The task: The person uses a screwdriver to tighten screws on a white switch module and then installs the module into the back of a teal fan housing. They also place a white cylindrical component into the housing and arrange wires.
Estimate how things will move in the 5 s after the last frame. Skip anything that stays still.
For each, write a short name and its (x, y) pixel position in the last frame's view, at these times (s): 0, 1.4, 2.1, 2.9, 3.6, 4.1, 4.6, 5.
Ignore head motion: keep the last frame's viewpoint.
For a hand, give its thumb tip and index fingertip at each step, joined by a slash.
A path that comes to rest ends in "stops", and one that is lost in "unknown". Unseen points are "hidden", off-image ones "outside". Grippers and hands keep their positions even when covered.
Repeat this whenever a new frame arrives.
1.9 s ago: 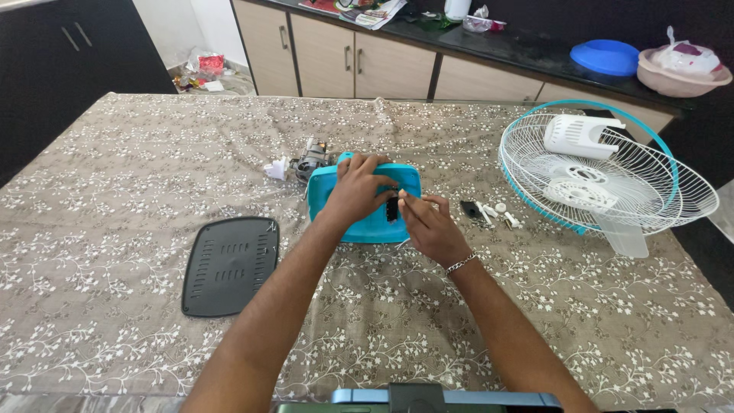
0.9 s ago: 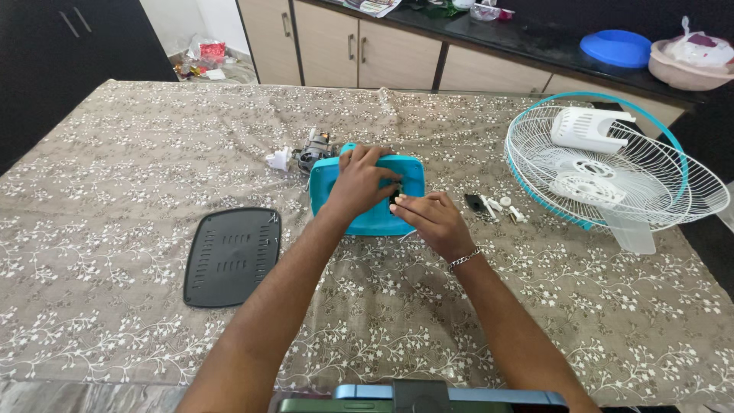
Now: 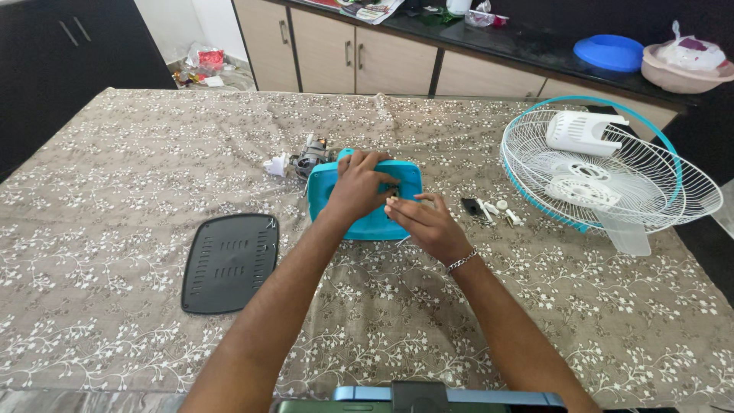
green-handled screwdriver: (399, 197) (402, 203) (402, 204) (402, 203) (405, 207) (370, 250) (347, 268) (359, 263)
left hand: (389, 197)/(395, 186) (382, 200)/(396, 185) (382, 198)/(396, 186) (381, 191)/(395, 184) (379, 196)/(399, 178) (272, 235)/(272, 228) (272, 254)/(268, 246) (271, 255)/(268, 248)
right hand: (399, 224)/(387, 212) (403, 222)/(391, 213) (403, 222)/(391, 212) (407, 215)/(406, 212) (397, 215)/(408, 206) (352, 252)/(352, 248) (332, 277)/(336, 266) (341, 270)/(348, 264)

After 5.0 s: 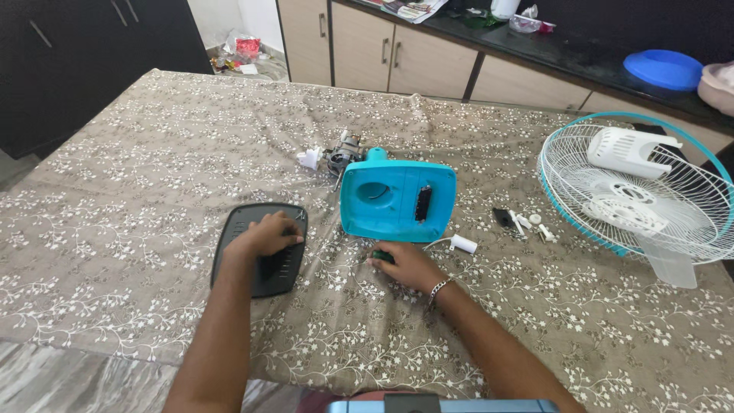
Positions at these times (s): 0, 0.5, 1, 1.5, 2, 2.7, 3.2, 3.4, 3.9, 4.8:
green-handled screwdriver: (387, 257) (418, 239) (443, 241) (451, 238) (450, 235) (442, 226) (440, 226) (441, 225) (442, 226) (443, 234)
left hand: (299, 240)/(297, 234) (386, 226)/(383, 220) (429, 241)/(431, 234) (413, 225)/(400, 217) (418, 221)/(399, 214) (417, 228)/(408, 211) (417, 232)/(412, 212) (417, 231)/(413, 212) (420, 232)/(415, 217) (426, 229)/(429, 218)
right hand: (368, 263)/(374, 257) (404, 233)/(399, 241) (436, 241)/(429, 242) (434, 240)/(435, 238) (435, 234)/(432, 232) (431, 224)/(430, 223) (429, 222)/(430, 219) (428, 222)/(433, 220) (428, 220)/(435, 219) (468, 218)/(446, 224)

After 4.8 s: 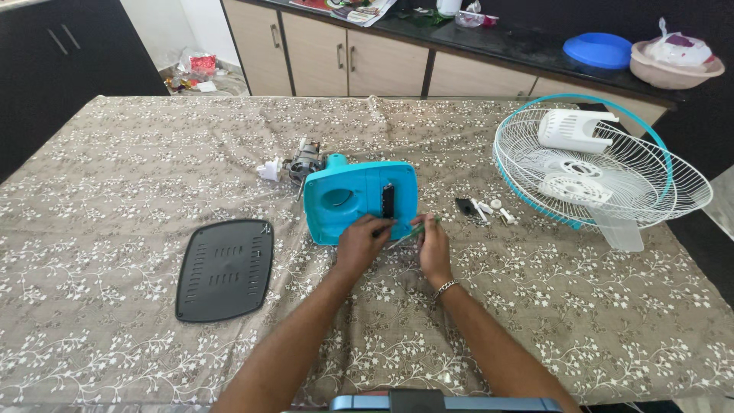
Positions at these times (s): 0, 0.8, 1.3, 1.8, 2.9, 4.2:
green-handled screwdriver: (409, 234) (401, 246) (401, 248) (403, 247) (406, 246) (400, 244)
right hand: (431, 216)/(411, 224) (399, 252)/(397, 239) (397, 253)/(396, 240) (397, 250)/(399, 240) (396, 248)/(401, 238) (399, 256)/(387, 243)

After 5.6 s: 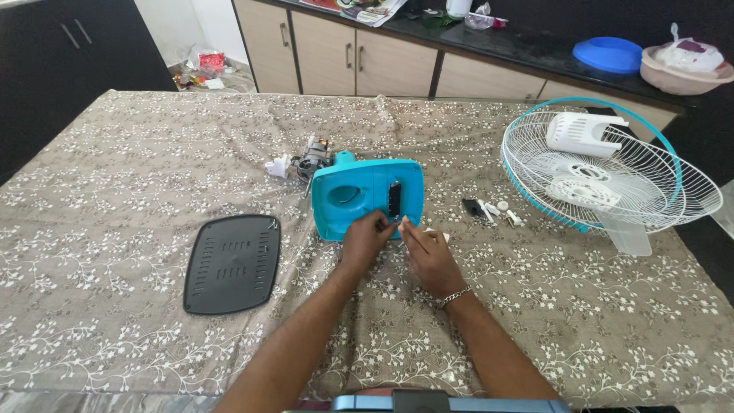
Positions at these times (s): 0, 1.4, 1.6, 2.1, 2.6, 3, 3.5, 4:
green-handled screwdriver: hidden hidden (402, 237) (403, 237) (403, 235) (406, 237) (401, 268) (398, 276)
left hand: (396, 226)/(385, 225) (396, 225)/(388, 226) (397, 226)/(387, 230) (397, 226)/(387, 230) (397, 227)/(388, 230) (396, 232)/(393, 230) (278, 240)/(268, 234) (268, 254)/(259, 243)
right hand: (406, 251)/(399, 230) (408, 250)/(394, 235) (405, 253)/(391, 244) (404, 253)/(392, 243) (404, 251)/(402, 242) (402, 243)/(406, 231) (382, 261)/(387, 251) (403, 235)/(413, 234)

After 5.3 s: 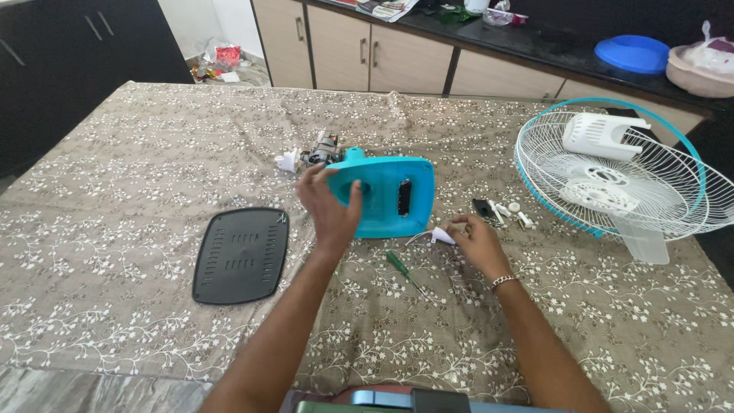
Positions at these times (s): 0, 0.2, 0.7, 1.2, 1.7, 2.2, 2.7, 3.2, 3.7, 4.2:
white cylindrical capacitor with wires: (444, 236) (443, 234) (445, 212) (388, 214) (379, 207) (379, 201) stops
left hand: (355, 185)/(334, 171) (326, 186)/(305, 176) (324, 195)/(307, 188) (374, 222)/(376, 203) (371, 201)/(369, 197) (371, 199)/(366, 196) (374, 202)/(368, 199) (374, 201)/(368, 196) (376, 201)/(373, 187) (377, 198)/(375, 186)
right hand: (449, 228)/(455, 224) (441, 244)/(448, 230) (455, 210)/(449, 226) (397, 214)/(393, 225) (392, 203)/(390, 212) (414, 222)/(403, 230) (414, 244)/(401, 248) (408, 242)/(407, 248) (400, 246)/(400, 244) (396, 240)/(396, 240)

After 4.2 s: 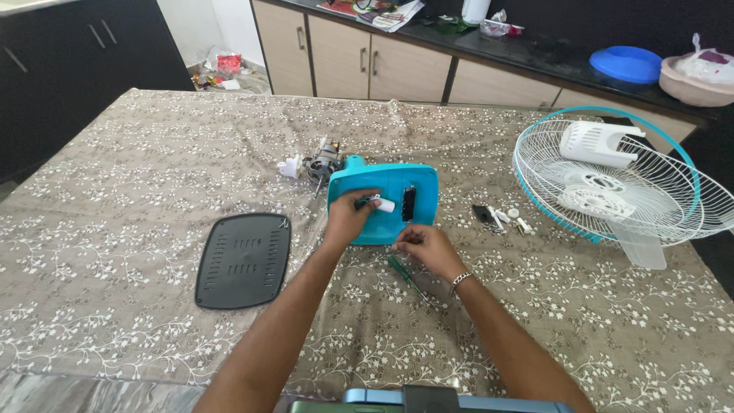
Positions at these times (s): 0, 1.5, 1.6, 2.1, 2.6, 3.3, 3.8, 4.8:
left hand: (379, 202)/(376, 191) (380, 216)/(363, 194) (380, 216)/(361, 195) (383, 221)/(372, 202) (367, 182)/(361, 151) (366, 205)/(370, 165) (367, 205)/(370, 161) (376, 209)/(380, 197)
right hand: (398, 245)/(398, 244) (392, 209)/(389, 211) (391, 209)/(389, 210) (391, 209)/(387, 204) (383, 209)/(378, 203) (381, 202)/(379, 197) (382, 201)/(381, 198) (386, 200)/(395, 197)

